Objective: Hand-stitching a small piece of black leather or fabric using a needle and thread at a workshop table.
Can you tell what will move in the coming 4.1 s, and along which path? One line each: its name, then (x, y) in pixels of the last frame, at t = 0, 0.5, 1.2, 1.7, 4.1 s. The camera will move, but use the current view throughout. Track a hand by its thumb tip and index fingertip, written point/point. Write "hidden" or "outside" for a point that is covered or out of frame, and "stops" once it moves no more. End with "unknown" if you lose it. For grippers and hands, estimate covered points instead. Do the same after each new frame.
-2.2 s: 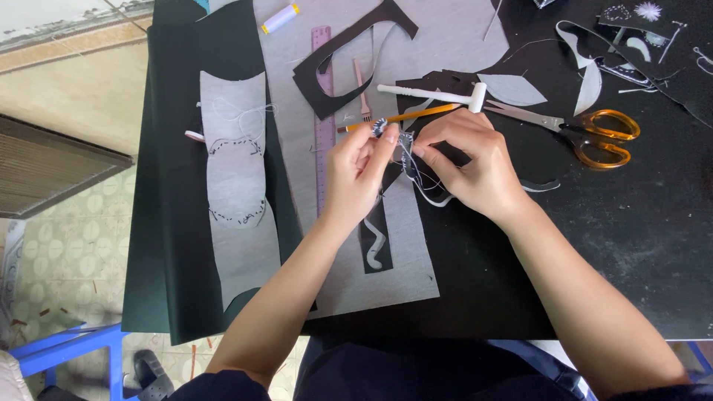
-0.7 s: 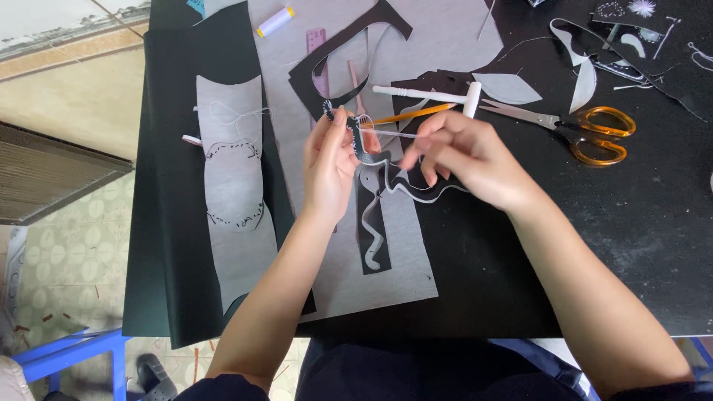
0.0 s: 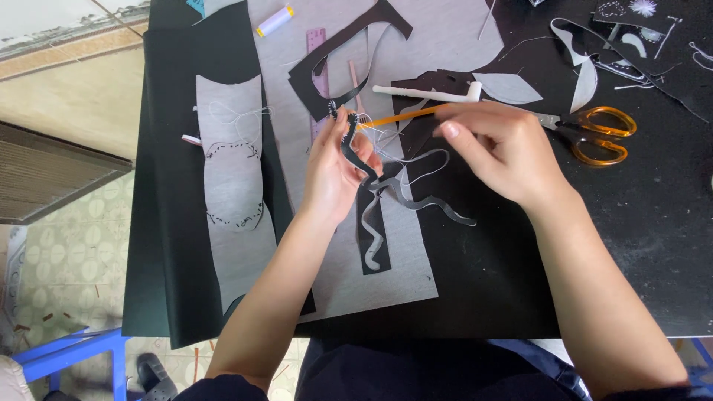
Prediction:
wavy black leather strip with white stitching: (359, 163) (375, 167) (367, 159) (325, 157) (289, 152)
needle with white thread: (429, 154) (401, 145) (400, 154) (451, 102) hidden
left hand: (342, 114)/(354, 120) (377, 128)/(390, 135) (355, 123)/(372, 127) (296, 104)/(317, 121) (247, 109)/(268, 103)
right hand: (446, 121)/(439, 128) (408, 151)/(403, 147) (412, 154)/(403, 158) (480, 109)/(478, 112) unknown

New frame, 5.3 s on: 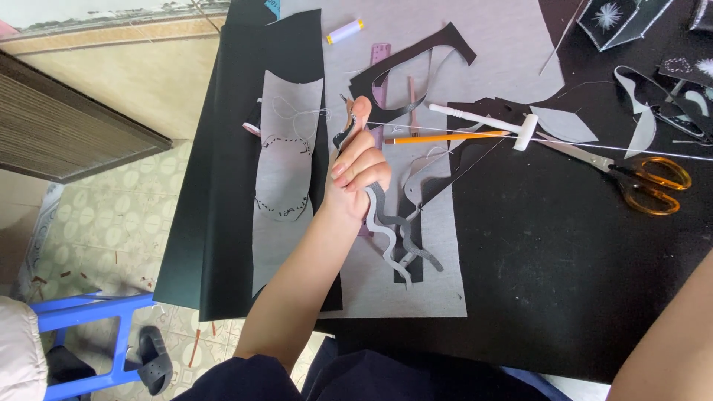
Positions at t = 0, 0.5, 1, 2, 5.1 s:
wavy black leather strip with white stitching: (352, 136) (361, 169) (383, 178) (471, 150) outside
needle with white thread: hidden hidden (600, 179) (494, 167) (696, 142)
left hand: (353, 116)/(357, 108) (382, 128)/(384, 137) (403, 150)/(412, 148) (433, 147)/(430, 145) (362, 8)/outside

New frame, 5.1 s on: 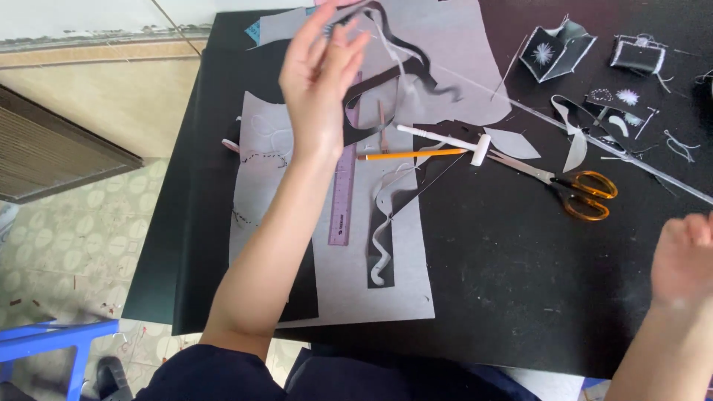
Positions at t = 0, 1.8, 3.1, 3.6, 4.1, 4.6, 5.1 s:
wavy black leather strip with white stitching: (384, 28) (415, 104) (451, 161) (450, 151) (453, 157) (441, 173) (439, 166)
needle with white thread: (624, 156) (583, 233) (453, 171) (451, 170) (457, 182) (448, 199) (449, 198)
left hand: (340, 35)/(335, 7) (390, 117)/(391, 88) (432, 167)/(431, 137) (436, 169)/(443, 153) (442, 176)/(441, 170) (433, 169)/(433, 172) (429, 167)/(425, 152)
right hand: outside (707, 258)/(697, 250) (459, 173)/(460, 168) (456, 176)/(457, 172) (456, 178)/(461, 177) (446, 189)/(450, 190) (448, 185)/(455, 192)

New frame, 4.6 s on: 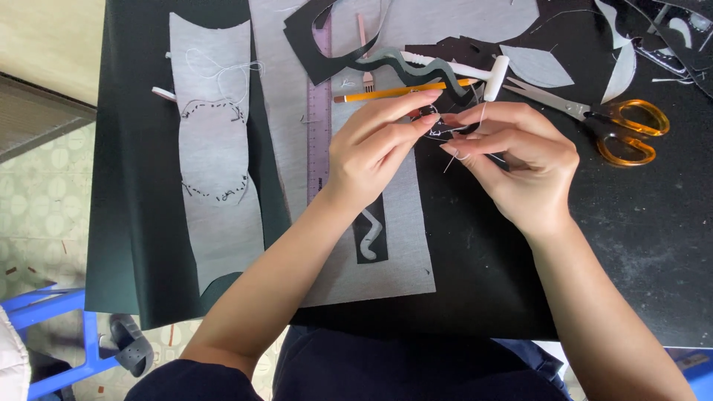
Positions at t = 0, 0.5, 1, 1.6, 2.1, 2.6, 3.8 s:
wavy black leather strip with white stitching: (441, 126) (439, 116) (437, 118) (442, 122) (446, 114) (444, 126) (393, 48)
needle with white thread: (451, 163) (452, 162) (444, 170) (443, 170) (444, 168) (441, 169) (487, 127)
left hand: (430, 121)/(429, 125) (424, 117)/(418, 98) (419, 123)/(404, 140) (424, 126)/(396, 159) (428, 127)/(390, 152) (436, 128)/(426, 104) (357, 77)/(360, 62)
right hand: (447, 147)/(453, 150) (451, 143)/(461, 153) (446, 149)/(455, 161) (447, 151)/(463, 166) (449, 149)/(463, 159) (445, 150)/(450, 157) (501, 104)/(506, 93)

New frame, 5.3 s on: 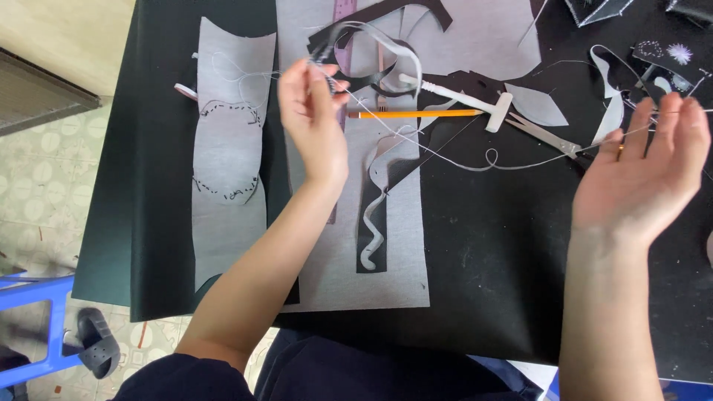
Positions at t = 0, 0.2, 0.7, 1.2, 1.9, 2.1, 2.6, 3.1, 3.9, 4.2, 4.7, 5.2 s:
wavy black leather strip with white stitching: (334, 39) (331, 32) (465, 128) (464, 143) (462, 144) (465, 146) (469, 146) (475, 146) (471, 143) (475, 145) (459, 135) (467, 144)
needle with white thread: (574, 154) (584, 151) (506, 152) (464, 155) (465, 151) (467, 153) (471, 150) (476, 148) (469, 151) (475, 148) (464, 146) (474, 139)
left hand: (315, 75)/(311, 64) (308, 72)/(305, 62) (434, 130)/(441, 120) (447, 147)/(458, 142) (453, 147)/(459, 145) (453, 149)/(457, 148) (455, 148)/(453, 148) (459, 153)/(458, 149) (460, 159)/(464, 151) (475, 167)/(468, 143) (454, 141)/(458, 129) (461, 145)/(476, 129)
right hand: (692, 120)/(688, 105) (708, 111)/(702, 106) (514, 139)/(523, 142) (469, 159)/(472, 156) (472, 158)/(485, 160) (472, 160)/(484, 166) (476, 155)/(488, 166) (479, 154)/(490, 167) (481, 151)/(484, 156) (481, 147)/(489, 149) (469, 145)/(469, 139) (477, 144)/(469, 141)

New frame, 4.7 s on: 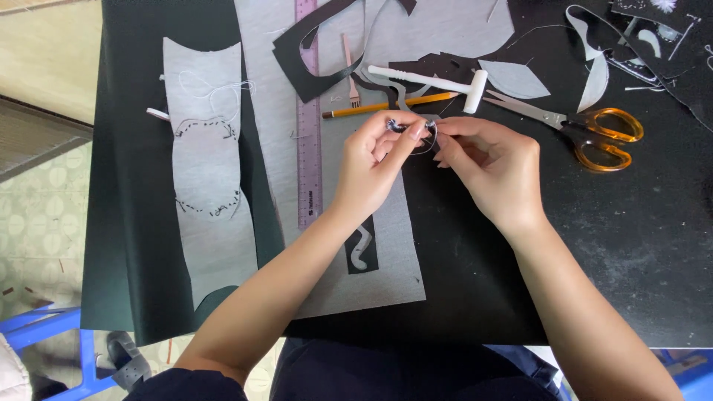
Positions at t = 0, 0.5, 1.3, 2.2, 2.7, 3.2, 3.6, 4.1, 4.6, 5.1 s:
wavy black leather strip with white stitching: (426, 125) (432, 134) (455, 143) (433, 136) (414, 117) (443, 122) (446, 112) (449, 117) (459, 114) (429, 120)
left hand: (421, 132)/(424, 119) (425, 137)/(435, 119) (439, 161)/(450, 140) (431, 146)/(430, 118) (407, 124)/(410, 112) (423, 142)/(432, 114) (437, 153)/(444, 121) (437, 157)/(447, 127) (446, 158)/(452, 135) (420, 135)/(412, 114)
right hand: (437, 134)/(437, 127) (444, 133)/(437, 130) (451, 142)/(448, 132) (436, 138)/(431, 135) (436, 132)/(432, 121) (455, 130)/(448, 130) (452, 132)/(450, 129) (452, 135)/(452, 127) (459, 140)/(458, 134) (442, 132)/(443, 130)

